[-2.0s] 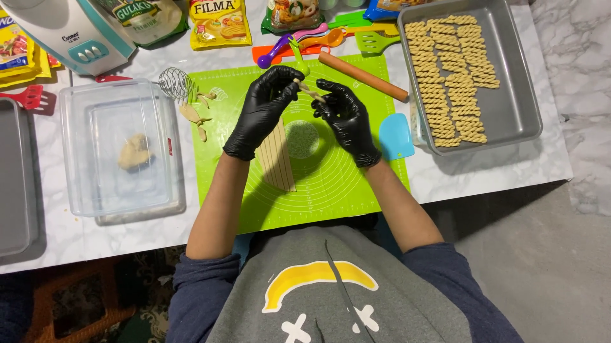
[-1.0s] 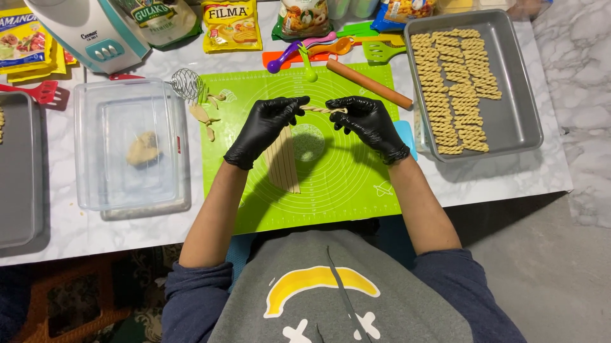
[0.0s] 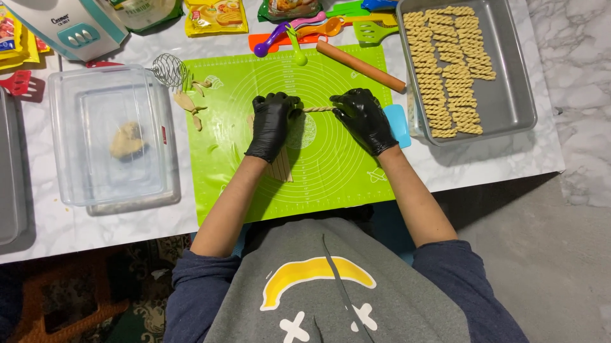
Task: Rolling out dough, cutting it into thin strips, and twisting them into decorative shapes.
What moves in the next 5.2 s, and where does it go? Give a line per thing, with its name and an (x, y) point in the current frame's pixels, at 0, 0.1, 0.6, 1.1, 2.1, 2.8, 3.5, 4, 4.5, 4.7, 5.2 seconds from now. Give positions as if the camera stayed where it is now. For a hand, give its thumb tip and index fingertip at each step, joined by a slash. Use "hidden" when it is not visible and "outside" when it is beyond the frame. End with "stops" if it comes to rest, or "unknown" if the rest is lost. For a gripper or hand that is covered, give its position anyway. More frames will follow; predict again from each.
twisted dough strip: (318, 110) (318, 109) (320, 109) (318, 108) hidden (319, 108) (324, 107) (402, 102) (496, 45) (489, 64) (489, 65)
blue plastic dough scraper: (398, 125) (398, 125) (398, 125) (357, 154) (308, 103) (360, 77) (364, 95) stops
left hand: (297, 113)/(295, 107) (296, 107)/(294, 104) (292, 114)/(295, 110) (298, 112)/(297, 109) (299, 114)/(296, 113) (245, 94)/(240, 82) (311, 113)/(307, 110) (314, 120)/(317, 114) (270, 115)/(275, 107) (272, 112)/(274, 108) (272, 109)/(272, 108)
right hand: (328, 112)/(331, 103) (331, 107)/(337, 101) (336, 110)/(343, 95) (348, 167)/(361, 136) (302, 99)/(314, 83) (356, 79)/(365, 50) (336, 107)/(341, 99) (402, 93)/(403, 86) (512, 34)/(506, 28) (504, 61)/(500, 55) (502, 62)/(498, 55)

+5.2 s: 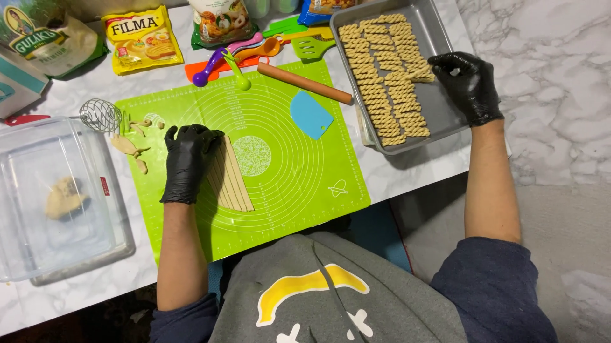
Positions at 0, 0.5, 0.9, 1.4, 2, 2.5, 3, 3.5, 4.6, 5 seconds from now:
twisted dough strip: (422, 72) (425, 88) stops
thin dough strip: (241, 173) (241, 173) (241, 173) (241, 173) (241, 176) (236, 175) (259, 113) (242, 111) (231, 114) (234, 122)
left hand: (218, 139)/(219, 137) (224, 141)/(218, 138) (222, 136)/(219, 134) (219, 138)/(221, 137) (223, 139)/(221, 133) (217, 131)/(224, 126) (228, 131)/(235, 127) (210, 128)/(198, 104) (232, 124)/(226, 98) (234, 143)/(230, 117)
right hand: (434, 67)/(428, 61) (435, 82)/(434, 77) (420, 91)/(428, 83) (435, 84)/(435, 80) (220, 146)/(218, 137) (224, 142)/(221, 131) (296, 91)/(293, 82) (279, 103)/(270, 90) (233, 130)/(225, 101) (240, 147)/(233, 118)

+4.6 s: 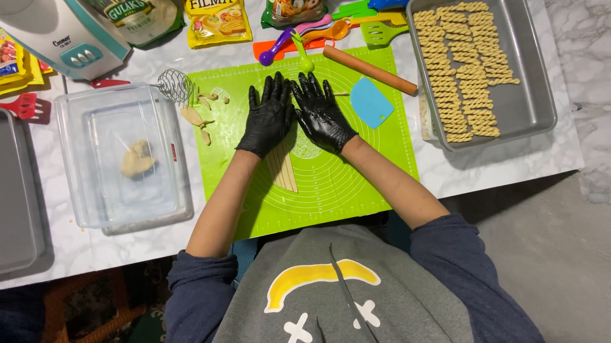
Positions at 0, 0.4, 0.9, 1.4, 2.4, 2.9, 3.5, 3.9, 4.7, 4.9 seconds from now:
left hand: (294, 106)/(290, 81) (293, 125)/(292, 100) (283, 130)/(279, 104) (284, 129)/(270, 105) (265, 103)/(263, 103) (274, 115)/(267, 91) (259, 97)/(257, 93) (271, 118)/(263, 96) (261, 100)/(258, 96) (261, 97)/(257, 94)
right hand: (295, 113)/(291, 83) (299, 130)/(296, 101) (311, 132)/(309, 102) (320, 105)/(324, 74) (338, 94)/(341, 93) (317, 113)/(325, 81) (332, 113)/(338, 112) (321, 91)/(320, 78) (337, 115)/(341, 110) (340, 106)/(340, 102)

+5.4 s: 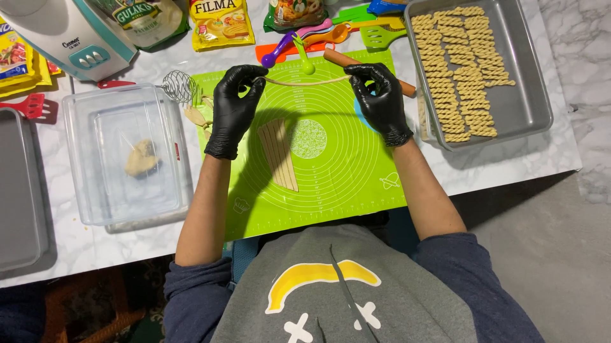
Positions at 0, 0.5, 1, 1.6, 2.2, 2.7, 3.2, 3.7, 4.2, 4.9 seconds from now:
thin dough strip: (306, 84) (306, 88) (306, 80) (294, 90) (295, 93) (295, 98) (300, 99) (300, 98) (299, 99) hidden
blue plastic dough scraper: (361, 111) (361, 111) (361, 111) (361, 111) (361, 111) (361, 111) (364, 105) (339, 145) (318, 222) (267, 86)
left hand: (260, 79)/(266, 73) (304, 78)/(309, 55) (306, 83)/(307, 75) (282, 91)/(281, 81) (278, 94)/(282, 81) (280, 107)/(281, 103) stops
right hand: (355, 77)/(348, 70) (305, 83)/(312, 69) (305, 82)/(308, 72) (302, 95)/(305, 81) (308, 96)/(310, 86) (309, 91)/(310, 88) (363, 114)/(388, 96) (338, 157)/(350, 124) (325, 227)/(317, 194) (279, 94)/(289, 67)

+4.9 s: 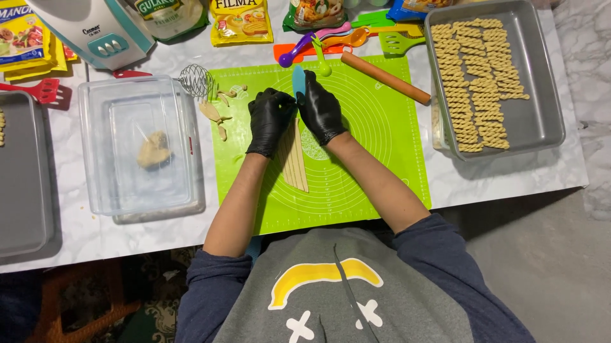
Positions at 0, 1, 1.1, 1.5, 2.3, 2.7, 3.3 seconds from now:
thin dough strip: hidden (314, 100) (314, 99) (315, 100) (499, 86) (515, 98) (511, 109)
blue plastic dough scraper: (299, 84) (371, 90) stops
left hand: (295, 107)/(293, 102) (298, 100)/(303, 98) (296, 101)/(301, 98) (304, 109)/(300, 100) (293, 121)/(299, 113) (295, 125)/(301, 123) (300, 120)/(300, 117)
right hand: (294, 93)/(307, 66) (327, 103)/(333, 101) (330, 98)/(333, 99) (330, 96)/(333, 90) (521, 88)/(513, 78) (538, 100)/(532, 91) (519, 109)/(526, 104)

